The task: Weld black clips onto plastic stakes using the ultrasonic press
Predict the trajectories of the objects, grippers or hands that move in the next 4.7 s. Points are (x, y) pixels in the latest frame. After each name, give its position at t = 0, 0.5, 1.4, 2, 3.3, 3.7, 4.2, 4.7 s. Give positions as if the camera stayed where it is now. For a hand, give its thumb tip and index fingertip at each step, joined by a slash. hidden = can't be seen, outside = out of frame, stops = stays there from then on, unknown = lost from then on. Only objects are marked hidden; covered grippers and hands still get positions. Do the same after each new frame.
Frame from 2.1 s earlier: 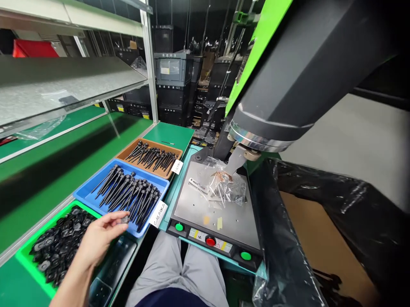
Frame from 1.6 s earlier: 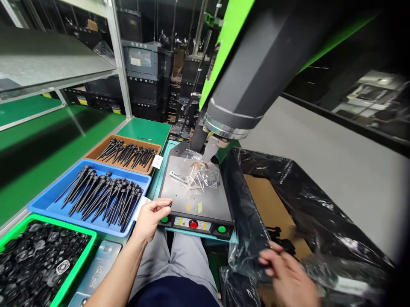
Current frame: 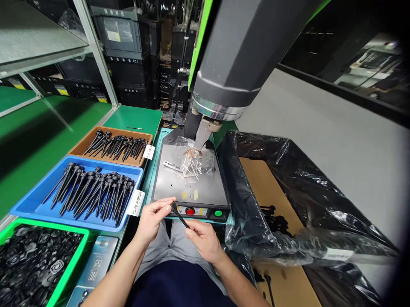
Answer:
black plastic clip: (174, 204) (190, 199) (218, 177) (230, 165) hidden hidden hidden hidden
black plastic stake: (183, 221) (193, 215) (214, 185) (217, 178) (210, 169) (215, 159) (218, 162) (214, 167)
clear plastic film: (193, 159) (193, 159) (193, 159) (196, 157) (190, 149) (192, 138) (194, 138) (190, 143)
left hand: (170, 206)/(172, 202) (190, 206)/(192, 198) (206, 194)/(195, 178) (177, 158)/(173, 153) (165, 143)/(160, 135) (166, 129)/(161, 121) (167, 131)/(167, 124) (164, 135)/(164, 130)
right hand: (185, 229)/(181, 230) (191, 225)/(187, 219) (220, 172)/(214, 175) (219, 160)/(223, 164) (218, 150)/(220, 153) (220, 140)/(223, 141) (225, 143)/(225, 142) (216, 147)/(219, 148)

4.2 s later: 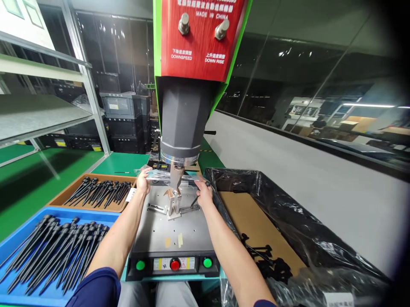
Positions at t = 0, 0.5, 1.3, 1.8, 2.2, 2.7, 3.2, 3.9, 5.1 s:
black plastic clip: hidden hidden (202, 197) (201, 198) (189, 199) (174, 201) (177, 192) stops
black plastic stake: (195, 200) (193, 205) (192, 214) (192, 213) (187, 239) (177, 207) (176, 201) (173, 203) (173, 203)
clear plastic film: (174, 178) (172, 184) (172, 190) (176, 191) (177, 196) (176, 195) (175, 191) (175, 192) (175, 196)
left hand: (149, 174)/(149, 168) (148, 178)/(148, 173) (142, 182)/(148, 183) (162, 185)/(166, 189) (170, 191)/(167, 191) (172, 191)/(169, 191) (172, 190)/(169, 189) (170, 185)/(168, 185) (169, 191)/(165, 191)
right hand: (199, 182)/(199, 180) (193, 186)/(196, 186) (190, 194)/(194, 193) (190, 196)/(193, 195) (187, 210)/(187, 214) (173, 204)/(172, 199) (175, 194)/(175, 189) (175, 191)/(175, 188) (185, 189)/(183, 191)

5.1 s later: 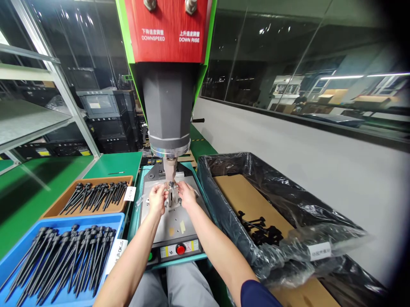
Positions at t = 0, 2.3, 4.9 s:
left hand: (165, 185)/(161, 186) (154, 195)/(157, 196) (180, 211)/(178, 199)
right hand: (181, 180)/(180, 182) (187, 191)/(182, 196) (212, 243)/(218, 228)

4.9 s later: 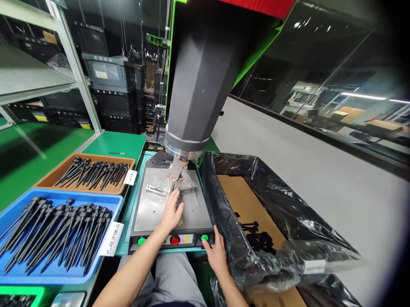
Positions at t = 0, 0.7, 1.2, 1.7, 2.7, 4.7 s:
black plastic clip: (176, 176) (176, 176) (176, 176) (178, 175) (176, 203) hidden
black plastic stake: (174, 187) (173, 186) (175, 188) (178, 184) (171, 214) hidden
left hand: (181, 204)/(180, 191) (174, 190)/(166, 183) (167, 175)/(166, 177) (165, 173)/(164, 175) (171, 220)/(172, 217) outside
right hand: (206, 239)/(214, 225) (198, 224)/(200, 215) (177, 181)/(178, 174) (177, 177)/(177, 174) (171, 208)/(175, 203) unknown

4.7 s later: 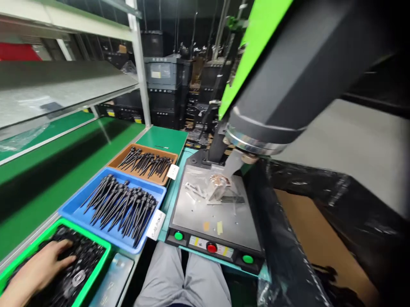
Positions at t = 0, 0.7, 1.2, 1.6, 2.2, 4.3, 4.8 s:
black plastic clip: hidden hidden (162, 223) (199, 211) (226, 239) hidden (230, 186)
black plastic stake: hidden hidden hidden hidden (222, 242) (229, 195) (227, 191)

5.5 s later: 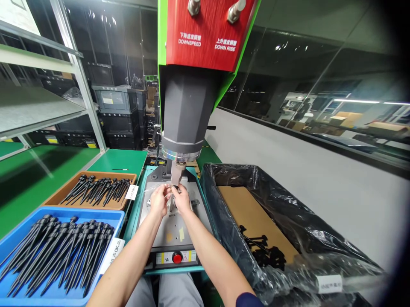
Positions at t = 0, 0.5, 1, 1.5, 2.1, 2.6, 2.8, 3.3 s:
left hand: (165, 185)/(166, 185) (165, 186)/(166, 186) (166, 190)/(167, 191) (166, 191)/(167, 192) (165, 198)/(167, 200) (161, 213)/(166, 215) (154, 231)/(157, 232) (144, 257)/(137, 248)
right hand: (173, 188)/(172, 183) (175, 188)/(174, 184) (183, 186)/(182, 189) (184, 186)/(182, 189) (186, 187)/(181, 192) (192, 191)/(184, 196) (204, 204)/(193, 209) (211, 252)/(214, 246)

